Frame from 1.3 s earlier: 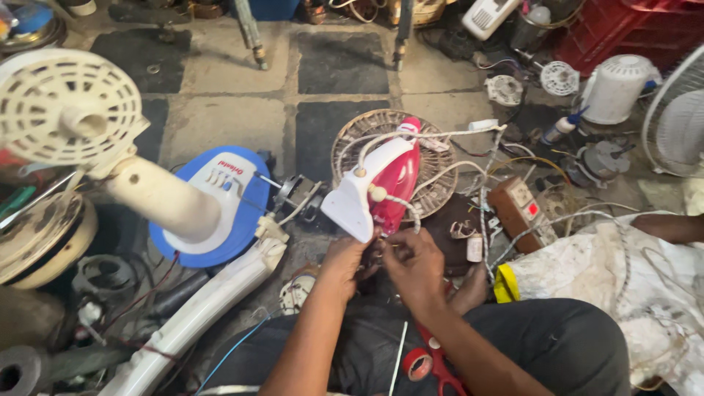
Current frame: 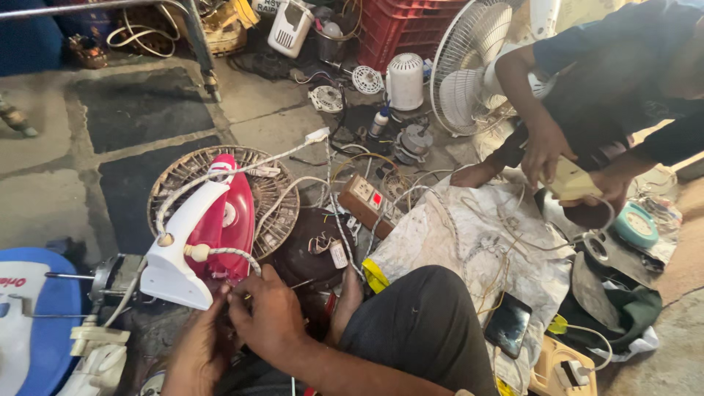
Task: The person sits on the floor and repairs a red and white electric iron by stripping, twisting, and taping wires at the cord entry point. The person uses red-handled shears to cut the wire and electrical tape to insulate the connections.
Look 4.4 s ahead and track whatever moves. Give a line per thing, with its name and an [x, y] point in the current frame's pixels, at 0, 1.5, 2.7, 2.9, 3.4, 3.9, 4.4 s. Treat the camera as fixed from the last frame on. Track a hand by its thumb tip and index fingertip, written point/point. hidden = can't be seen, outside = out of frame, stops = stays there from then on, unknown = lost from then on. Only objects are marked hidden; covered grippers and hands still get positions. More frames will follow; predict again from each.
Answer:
white braided power cord of the iron: [253, 264] [254, 261] [247, 263] [258, 264] [267, 263] [264, 264] [272, 255]
left hand: [224, 291]/[223, 287] [220, 297]/[218, 285] [219, 307]/[214, 292] [215, 321]/[214, 299] [228, 309]/[226, 297] [237, 307]/[233, 295] [237, 302]/[236, 290]
right hand: [233, 299]/[239, 296] [231, 297]/[238, 292] [232, 301]/[234, 292] [239, 304]/[238, 293] [244, 301]/[247, 292] [246, 305]/[248, 291] [252, 297]/[259, 288]

